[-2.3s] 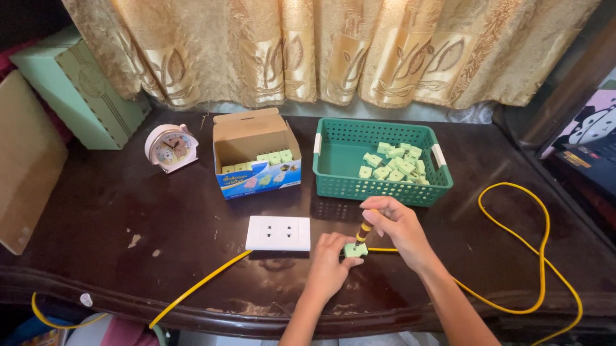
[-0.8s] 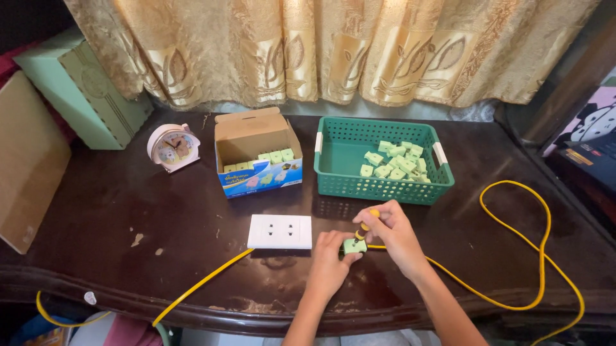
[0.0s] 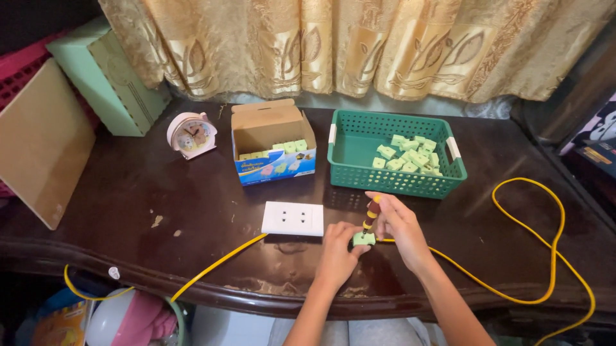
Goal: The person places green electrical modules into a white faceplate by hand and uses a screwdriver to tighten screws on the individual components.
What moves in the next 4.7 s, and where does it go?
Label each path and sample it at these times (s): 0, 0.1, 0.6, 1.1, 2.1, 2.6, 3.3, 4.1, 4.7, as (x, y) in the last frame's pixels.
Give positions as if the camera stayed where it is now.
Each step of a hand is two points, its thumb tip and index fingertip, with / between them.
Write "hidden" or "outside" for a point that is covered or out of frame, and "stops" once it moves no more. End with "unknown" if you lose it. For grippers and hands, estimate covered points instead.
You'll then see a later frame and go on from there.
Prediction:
green hinged plug casing: (364, 239) (364, 239) (362, 236) (364, 239) (362, 241) (363, 241) (362, 239) (362, 238) (366, 252)
left hand: (368, 247)/(364, 228) (367, 247)/(364, 228) (367, 245)/(361, 226) (367, 248)/(363, 230) (365, 250)/(360, 231) (365, 250)/(360, 230) (364, 248)/(359, 229) (363, 247)/(358, 227) (369, 264)/(354, 219)
right hand: (383, 199)/(367, 195) (385, 196)/(369, 192) (378, 199)/(367, 191) (381, 199)/(369, 197) (385, 200)/(371, 198) (388, 199)/(370, 201) (382, 201)/(379, 200) (377, 202)/(373, 200) (387, 200)/(380, 201)

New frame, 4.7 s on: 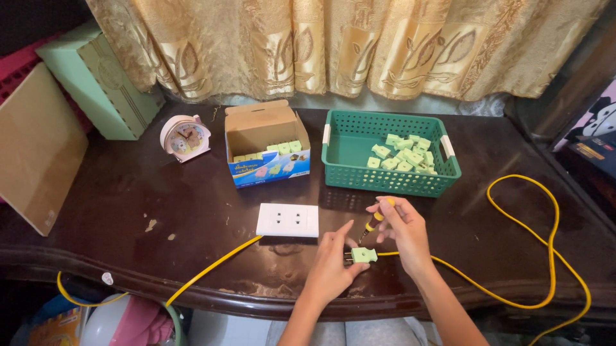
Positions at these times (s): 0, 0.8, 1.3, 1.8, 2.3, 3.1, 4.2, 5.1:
yellow and maroon screwdriver: (374, 220) (372, 214) (398, 219) stops
metal plug prong: (347, 254) hidden hidden (349, 254) hidden hidden (350, 243) (333, 249)
left hand: (366, 266)/(351, 222) (377, 256)/(352, 229) (379, 256)/(350, 226) (370, 265)/(360, 249) (355, 244)/(360, 237) (372, 263)/(353, 229) (356, 254)/(353, 242) (330, 247)/(333, 248)
right hand: (383, 203)/(376, 203) (383, 207)/(376, 203) (412, 222)/(411, 218) (408, 235)/(412, 222) (382, 255)/(383, 254) (377, 247)/(378, 252) (383, 244)/(383, 248) (407, 223)/(407, 221)

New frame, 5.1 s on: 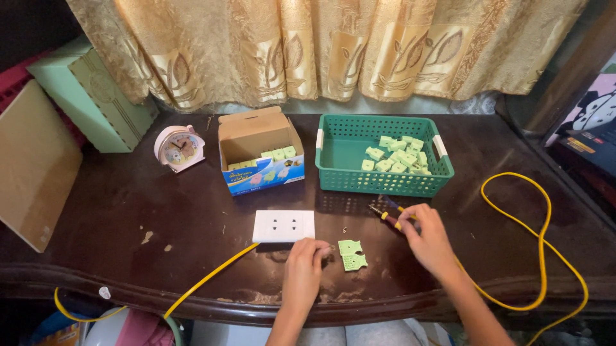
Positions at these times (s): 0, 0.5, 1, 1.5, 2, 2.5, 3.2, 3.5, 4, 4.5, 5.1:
yellow and maroon screwdriver: (393, 221) (387, 222) (368, 247) (367, 248) (369, 250) (366, 245) (372, 254) (371, 249) (370, 252) (371, 255) (368, 246)
metal plug prong: hidden hidden (335, 236) (341, 235) (342, 236) (340, 240) (347, 243) (345, 243) stops
left hand: (324, 250)/(328, 251) (314, 261)/(322, 253) (331, 242)/(330, 239) (337, 242)/(337, 237) (341, 246)/(341, 240) (339, 248)/(340, 242) stops
right hand: (400, 223)/(400, 221) (388, 229)/(389, 222) (361, 252)/(365, 240) (360, 252)/(363, 241) (358, 256)/(365, 236) (361, 248)/(364, 239) (362, 254)/(374, 251) (361, 252)/(369, 245) (359, 255)/(364, 238) (361, 257)/(375, 254) (362, 250)/(364, 240)

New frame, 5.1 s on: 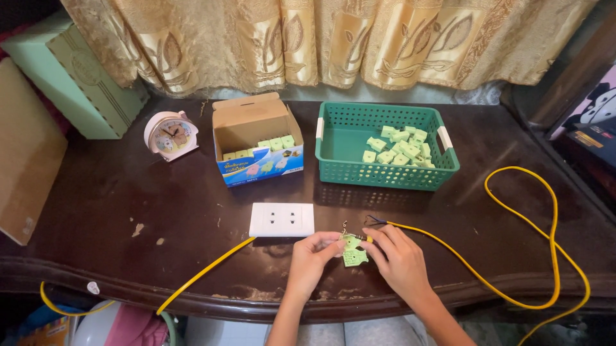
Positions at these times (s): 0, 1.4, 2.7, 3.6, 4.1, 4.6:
right hand: (363, 243)/(366, 232) (361, 251)/(374, 245) (359, 252)/(370, 245) (363, 248)/(367, 243) (359, 250)/(364, 240) (367, 250)/(366, 249)

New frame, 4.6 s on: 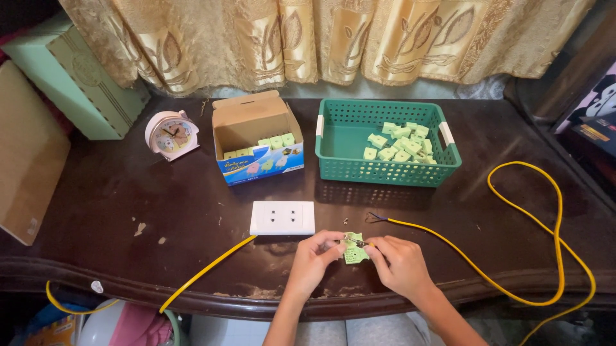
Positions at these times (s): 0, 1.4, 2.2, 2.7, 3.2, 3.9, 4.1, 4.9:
yellow and maroon screwdriver: (367, 245) (379, 236) (374, 238) (366, 243) (368, 243) (372, 247) (370, 240) (373, 245)
metal plug prong: (345, 239) (345, 252) (341, 251) hidden hidden hidden hidden hidden
left hand: (344, 247)/(347, 240) (330, 256)/(344, 250) (320, 250)/(322, 249) (337, 234)/(338, 236) (337, 233)/(339, 229) (343, 240)/(343, 233) (342, 240)/(342, 235) (346, 241)/(347, 237)
right hand: (368, 247)/(367, 246) (371, 236)/(375, 234) (362, 243)/(371, 230) (359, 248)/(364, 240) (360, 247)/(364, 236) (362, 248)/(372, 244) (362, 243)/(367, 234) (361, 247)/(374, 241)

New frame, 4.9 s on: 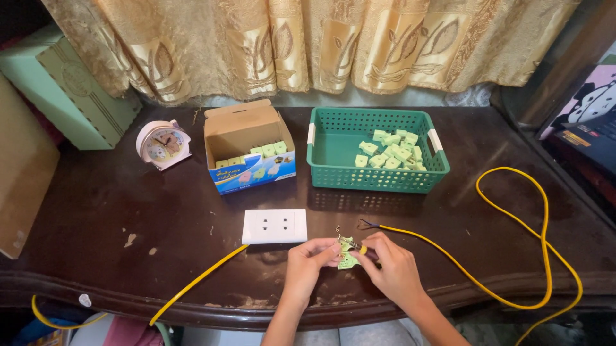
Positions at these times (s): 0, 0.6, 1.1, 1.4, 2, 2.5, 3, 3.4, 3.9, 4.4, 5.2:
yellow and maroon screwdriver: (366, 251) (367, 251) (360, 248) (366, 254) (365, 254) (360, 249) (364, 252) (363, 253) (366, 253) (366, 253) (373, 234)
metal plug prong: (340, 241) (340, 242) (339, 241) (340, 243) (340, 243) (339, 242) (339, 243) (338, 246) (339, 246) (339, 244) (339, 257)
left hand: (339, 248)/(340, 243) (340, 249)/(340, 244) (339, 248)/(340, 244) (339, 249)/(341, 246) (338, 250)/(340, 246) (338, 249)/(340, 245) (339, 250)/(340, 247) (337, 253)/(338, 250) (337, 251)/(340, 248) (335, 250)/(339, 246) (333, 266)/(340, 264)
right hand: (354, 253)/(367, 247) (357, 254)/(366, 244) (359, 246)/(358, 232) (355, 256)/(367, 248) (352, 259)/(359, 238) (359, 247)/(361, 243) (355, 256)/(363, 253) (357, 256)/(364, 254) (358, 256)/(362, 251) (358, 254)/(363, 254) (369, 236)/(376, 234)

